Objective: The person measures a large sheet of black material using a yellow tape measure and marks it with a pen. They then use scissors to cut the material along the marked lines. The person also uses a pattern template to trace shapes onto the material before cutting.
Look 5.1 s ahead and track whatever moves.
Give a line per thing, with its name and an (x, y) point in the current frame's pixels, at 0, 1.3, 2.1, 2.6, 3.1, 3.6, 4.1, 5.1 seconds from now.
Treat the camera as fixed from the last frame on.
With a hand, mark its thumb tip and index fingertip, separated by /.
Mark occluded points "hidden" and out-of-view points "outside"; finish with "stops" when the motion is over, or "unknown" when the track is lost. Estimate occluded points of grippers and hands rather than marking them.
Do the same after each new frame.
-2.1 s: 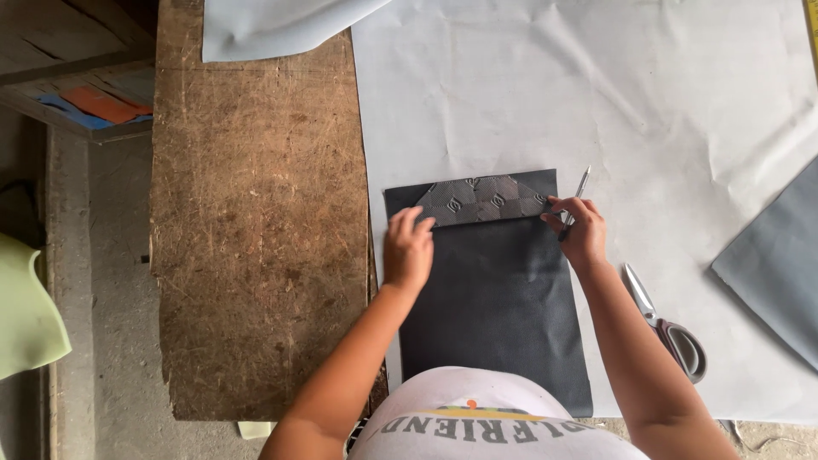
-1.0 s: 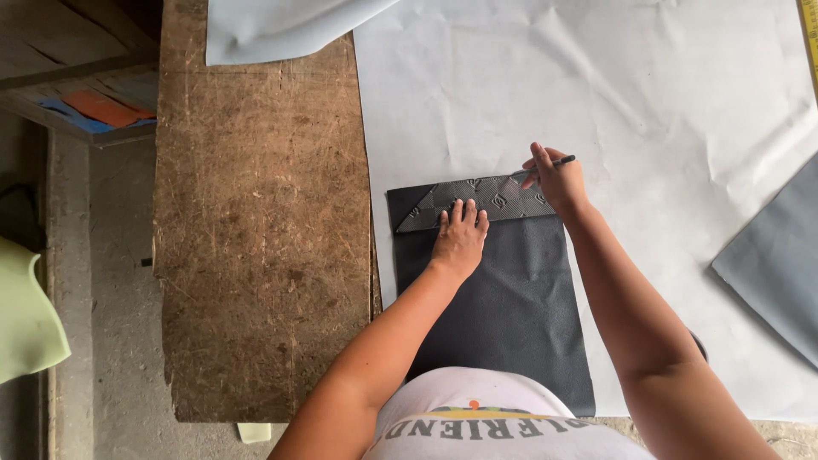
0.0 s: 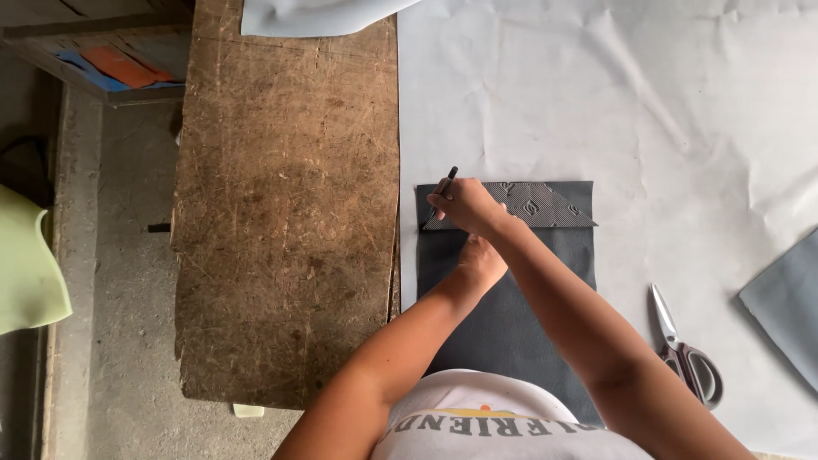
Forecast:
dark patterned trapezoid template: (511, 204) (506, 271) (507, 253) (506, 252) (506, 252) (505, 253) (504, 250) (511, 248)
black and silver pen: (440, 198) (585, 262) (581, 245) (582, 241) (582, 243) (583, 244) (581, 243) (607, 253)
left hand: (507, 238)/(507, 235) (461, 289)/(455, 256) (470, 271)/(451, 229) (471, 271)/(450, 230) (468, 270)/(449, 229) (468, 270)/(450, 230) (475, 259)/(481, 235) (504, 236)/(501, 240)
right hand: (432, 200)/(434, 205) (535, 294)/(569, 261) (532, 281)/(566, 241) (533, 281)/(566, 239) (537, 277)/(566, 239) (536, 278)/(566, 241) (534, 277)/(564, 240) (572, 265)/(589, 245)

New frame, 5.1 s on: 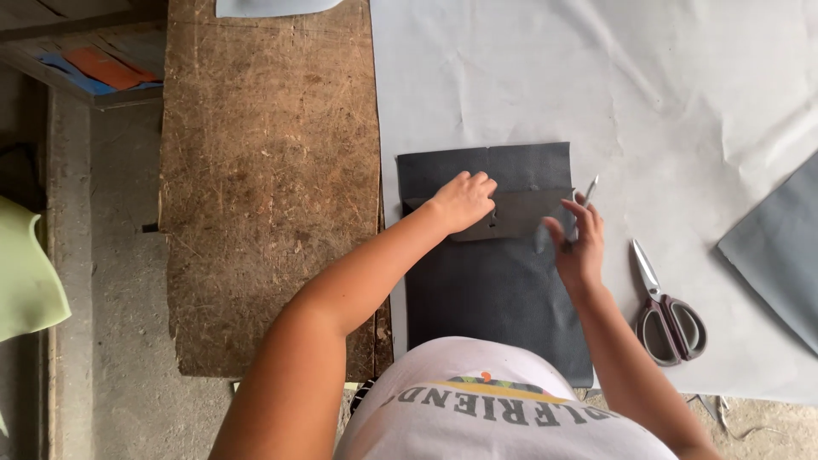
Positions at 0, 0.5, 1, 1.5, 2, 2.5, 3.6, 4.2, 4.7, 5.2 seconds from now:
dark patterned trapezoid template: (492, 215) (491, 216) (489, 217) (486, 217) (485, 219) (486, 216) (494, 263) (487, 221) stops
black and silver pen: (582, 208) (453, 247) (435, 235) (471, 254) (594, 235) (582, 222) (587, 256) (579, 220) stops
left hand: (485, 204)/(482, 207) (454, 220)/(504, 206) (456, 219)/(504, 208) (461, 212)/(506, 214) (441, 219)/(503, 212) (446, 221)/(502, 210) (425, 295)/(429, 280) (419, 250)/(421, 239) stops
right hand: (549, 224)/(564, 202) (447, 251)/(435, 239) (424, 233)/(428, 232) (472, 261)/(461, 253) (583, 231)/(571, 228) (570, 222)/(560, 219) (557, 272)/(563, 261) (550, 236)/(558, 227) stops

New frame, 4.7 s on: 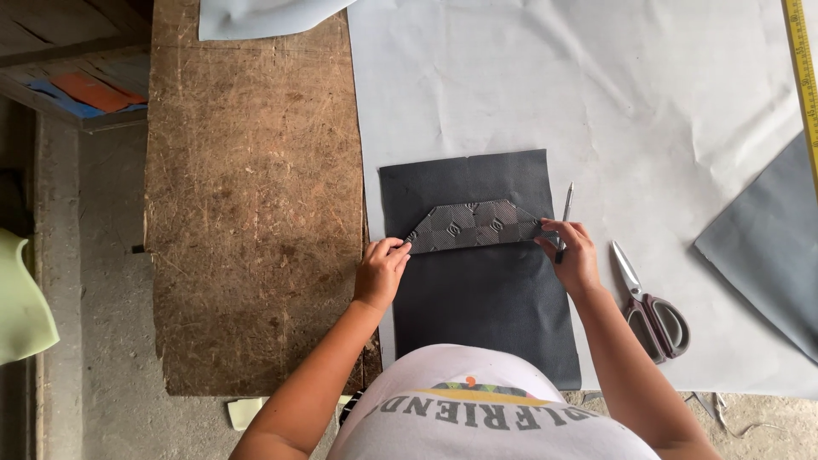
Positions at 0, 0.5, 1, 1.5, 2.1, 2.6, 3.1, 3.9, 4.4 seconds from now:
black and silver pen: (565, 221) (563, 221) (562, 221) (563, 223) (592, 221) (552, 196) (568, 223) (559, 234) (559, 235)
left hand: (408, 256)/(411, 245) (407, 255)/(410, 245) (406, 255)/(410, 245) (420, 257)/(422, 246) (485, 258)/(489, 236) (486, 263)/(489, 237) (481, 252)/(490, 237) stops
right hand: (535, 237)/(543, 227) (535, 237)/(542, 227) (535, 237)/(542, 227) (534, 239)/(542, 228) (582, 217)/(577, 208) (544, 175)/(531, 191) (544, 235)/(553, 214) (544, 241)/(543, 229) (543, 241)/(543, 230)

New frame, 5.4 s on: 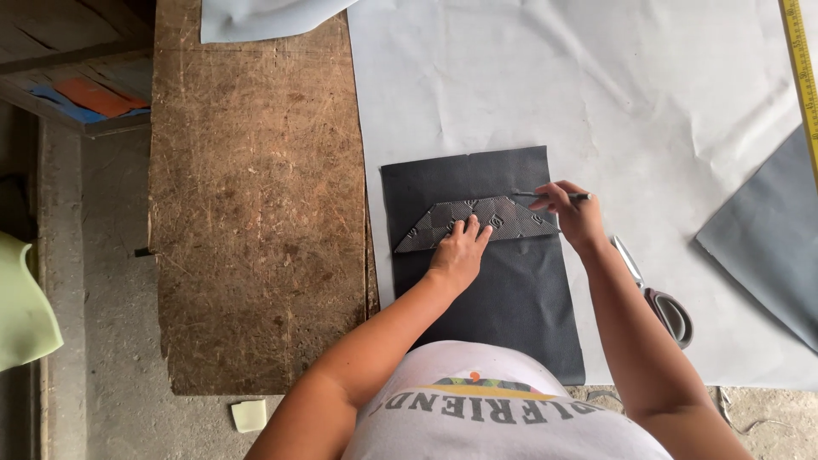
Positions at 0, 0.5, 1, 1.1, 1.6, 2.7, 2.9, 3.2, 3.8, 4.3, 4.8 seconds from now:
dark patterned trapezoid template: (474, 221) (476, 220) (474, 223) (478, 220) (471, 224) (479, 277) (479, 266) stops
black and silver pen: (553, 195) (572, 214) (472, 198) (424, 212) (456, 170) (549, 267) (547, 250) stops
left hand: (477, 247)/(489, 230) (480, 247)/(489, 230) (478, 250)/(484, 238) (471, 248)/(477, 242) (482, 248)/(485, 237) (427, 290)/(428, 271) (425, 276)/(426, 256) stops
right hand: (548, 185)/(535, 190) (561, 204)/(552, 212) (452, 204)/(452, 212) (416, 214)/(416, 226) (450, 181)/(449, 186) (508, 299)/(532, 266) (507, 289)/(531, 250) stops

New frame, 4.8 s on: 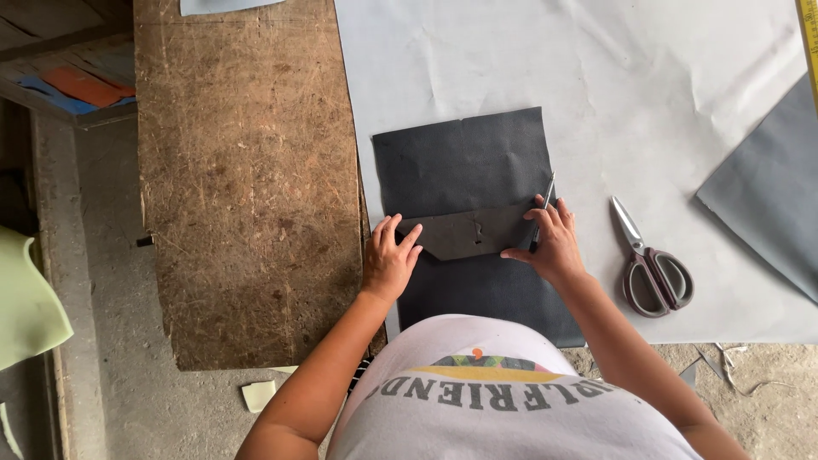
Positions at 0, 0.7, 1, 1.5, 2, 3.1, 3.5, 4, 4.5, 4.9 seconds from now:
black and silver pen: (543, 212) (543, 212) (542, 210) (542, 211) (542, 213) (428, 280) (530, 219) (439, 256) (415, 252) (463, 274)
left hand: (420, 246)/(420, 227) (419, 243)/(417, 224) (441, 254)/(447, 248) (461, 248)/(471, 238) (466, 243)/(470, 239) (450, 235)/(480, 225) stops
right hand: (503, 256)/(526, 217) (502, 256)/(525, 216) (502, 256)/(525, 216) (502, 256)/(526, 216) (502, 257)/(525, 216) (455, 269)/(443, 265) (546, 230)/(558, 224) (441, 267)/(432, 260) (407, 255)/(420, 256) (462, 276)/(459, 276)

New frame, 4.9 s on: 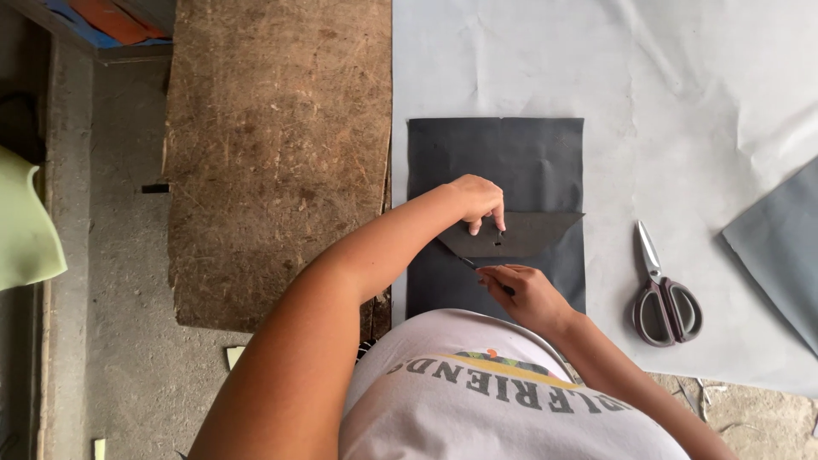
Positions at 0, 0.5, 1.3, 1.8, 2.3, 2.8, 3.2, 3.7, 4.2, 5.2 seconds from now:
dark patterned trapezoid template: (496, 235) (496, 234) (496, 232) (494, 231) (506, 268) (494, 251) (496, 238) stops
black and silver pen: (487, 275) (492, 274) (609, 237) (605, 283) (614, 271) (606, 257) (609, 239) stops
left hand: (471, 234)/(503, 229) (468, 232)/(501, 227) (469, 232)/(496, 228) (472, 246)/(494, 212) (447, 308)/(466, 269) (418, 270)/(422, 263) (421, 262)/(426, 254) stops
right hand: (486, 277)/(482, 276) (492, 277)/(487, 275) (611, 235)/(598, 230) (596, 274)/(584, 264) (563, 307)/(582, 291) (569, 276)/(574, 275) (572, 259)/(578, 259) stops

